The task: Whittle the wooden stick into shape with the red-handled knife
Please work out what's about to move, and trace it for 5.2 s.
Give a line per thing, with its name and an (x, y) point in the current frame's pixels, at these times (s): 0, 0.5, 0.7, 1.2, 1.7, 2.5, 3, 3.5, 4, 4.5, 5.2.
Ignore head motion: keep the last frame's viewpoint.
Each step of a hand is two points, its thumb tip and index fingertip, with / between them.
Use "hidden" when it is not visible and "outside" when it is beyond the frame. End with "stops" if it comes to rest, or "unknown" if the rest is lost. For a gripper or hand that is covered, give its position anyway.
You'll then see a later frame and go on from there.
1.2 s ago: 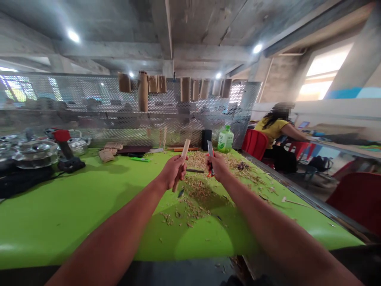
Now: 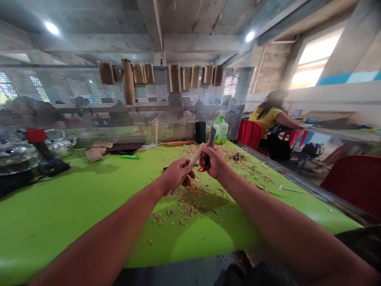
pale wooden stick: (190, 165) (180, 159) (179, 158) (179, 159) (184, 161) (179, 159) (179, 160) (181, 161) (188, 164) (185, 165) (182, 180)
red-handled knife: (209, 151) (203, 152) (198, 156) (193, 158) (222, 145) (196, 155) (202, 150) (198, 155) (227, 145) (203, 152) (205, 154)
left hand: (196, 167)/(194, 169) (186, 161)/(183, 161) (185, 160)/(183, 158) (185, 161)/(181, 159) (191, 162)/(187, 163) (187, 157)/(184, 160) (188, 158)/(184, 162) (189, 160)/(186, 163) (195, 163)/(191, 167) (192, 169)/(189, 166) (195, 168)/(194, 168)
right hand: (201, 147)/(201, 149) (193, 151)/(195, 154) (191, 155)/(192, 158) (188, 159)/(192, 163) (214, 139)/(214, 148) (190, 157)/(194, 162) (199, 149)/(203, 155) (192, 155)/(197, 159) (217, 139)/(219, 149) (197, 151)/(202, 157) (196, 150)/(195, 152)

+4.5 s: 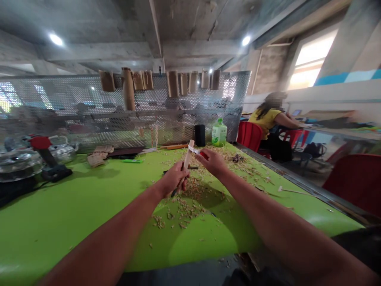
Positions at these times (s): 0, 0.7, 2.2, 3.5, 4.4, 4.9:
pale wooden stick: (185, 168) (182, 183) (178, 177) (188, 181) (190, 183) (179, 176)
red-handled knife: (202, 155) (203, 156) (196, 161) (218, 149) (213, 152) (198, 162)
left hand: (192, 171)/(189, 169) (195, 170)/(194, 171) (188, 167)/(184, 169) (197, 170)/(196, 165) (199, 172)/(198, 170) (189, 168)/(186, 168)
right hand: (196, 154)/(201, 159) (195, 153)/(194, 155) (197, 163)/(195, 164) (215, 153)/(213, 153) (211, 154)/(209, 156) (199, 163)/(197, 165)

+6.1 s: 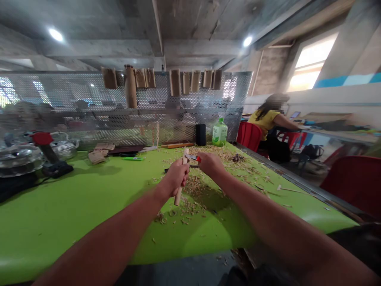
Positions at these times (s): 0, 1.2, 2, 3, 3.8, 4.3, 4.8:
pale wooden stick: (182, 176) (184, 179) (181, 175) (182, 175) (182, 175) (182, 174) (199, 184)
red-handled knife: (199, 159) (204, 152) (197, 162) (196, 162) (202, 157) (196, 162) hidden
left hand: (190, 167)/(188, 167) (196, 171)/(196, 169) (189, 167)/(186, 166) (189, 166)/(187, 166) (190, 165)/(188, 166) (190, 166)/(187, 165) (206, 174)/(205, 174)
right hand: (199, 159)/(198, 161) (207, 156)/(205, 157) (197, 162)/(196, 163) (197, 161)/(196, 163) (201, 158)/(200, 159) (195, 162)/(195, 164) unknown

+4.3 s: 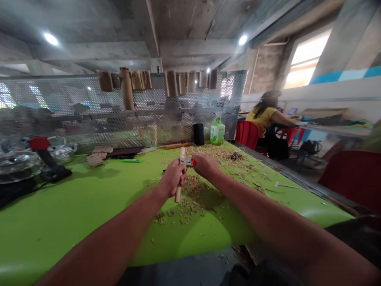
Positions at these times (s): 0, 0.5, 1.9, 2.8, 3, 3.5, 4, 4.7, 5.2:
pale wooden stick: (180, 174) (198, 184) (182, 170) (180, 165) (181, 166) (182, 167) (195, 174) (184, 168) (186, 172)
red-handled knife: (195, 162) hidden (206, 151) (195, 160) (195, 162) (195, 161) (220, 148) (195, 162) (198, 159)
left hand: (189, 166)/(185, 165) (204, 174)/(203, 173) (185, 161)/(188, 165) (187, 162)/(186, 162) (189, 165)/(186, 164) (190, 168)/(187, 165) (202, 174)/(203, 168) (192, 170)/(187, 167) (195, 172)/(194, 167)

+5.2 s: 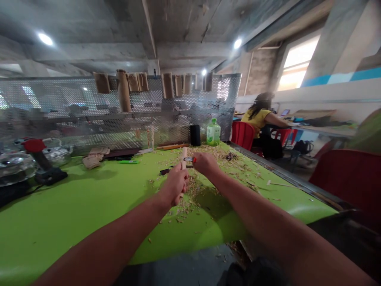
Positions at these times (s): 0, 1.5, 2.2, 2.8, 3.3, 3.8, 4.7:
pale wooden stick: (183, 172) (181, 166) (209, 181) (181, 166) (181, 167) (213, 191) (180, 165)
red-handled knife: (195, 160) (194, 162) (224, 147) (193, 162) (193, 162) (217, 149) (195, 160)
left hand: (192, 172)/(190, 168) (188, 165)/(184, 165) (211, 185)/(211, 181) (189, 165)/(186, 165) (189, 166)/(186, 166) (213, 187)/(214, 182) (188, 164)/(184, 165)
right hand: (194, 159)/(195, 161) (192, 161)/(194, 164) (218, 151)/(218, 152) (191, 161)/(194, 164) (192, 161)/(194, 163) (218, 152)/(217, 153) (193, 161)/(194, 164)

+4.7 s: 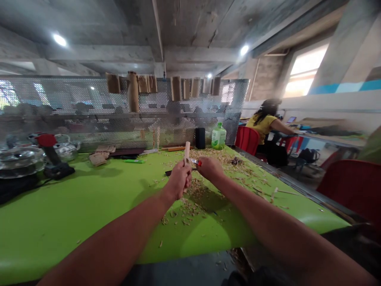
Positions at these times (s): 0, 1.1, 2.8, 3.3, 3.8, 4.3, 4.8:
pale wooden stick: (186, 167) (215, 192) (219, 189) (184, 167) (193, 168) (194, 164) (187, 169)
red-handled knife: (199, 163) (222, 152) (230, 151) (211, 155) (206, 159) (217, 153) (215, 151)
left hand: (193, 166)/(190, 167) (219, 189)/(217, 184) (220, 190)/(219, 193) (191, 164)/(190, 166) (198, 169)/(198, 171) (194, 169)/(196, 167) (194, 167)/(193, 169)
right hand: (198, 163)/(199, 166) (220, 156)/(219, 158) (225, 154)/(224, 156) (208, 157)/(208, 160) (195, 157)/(201, 161) (210, 146)/(208, 149) (202, 147)/(201, 152)

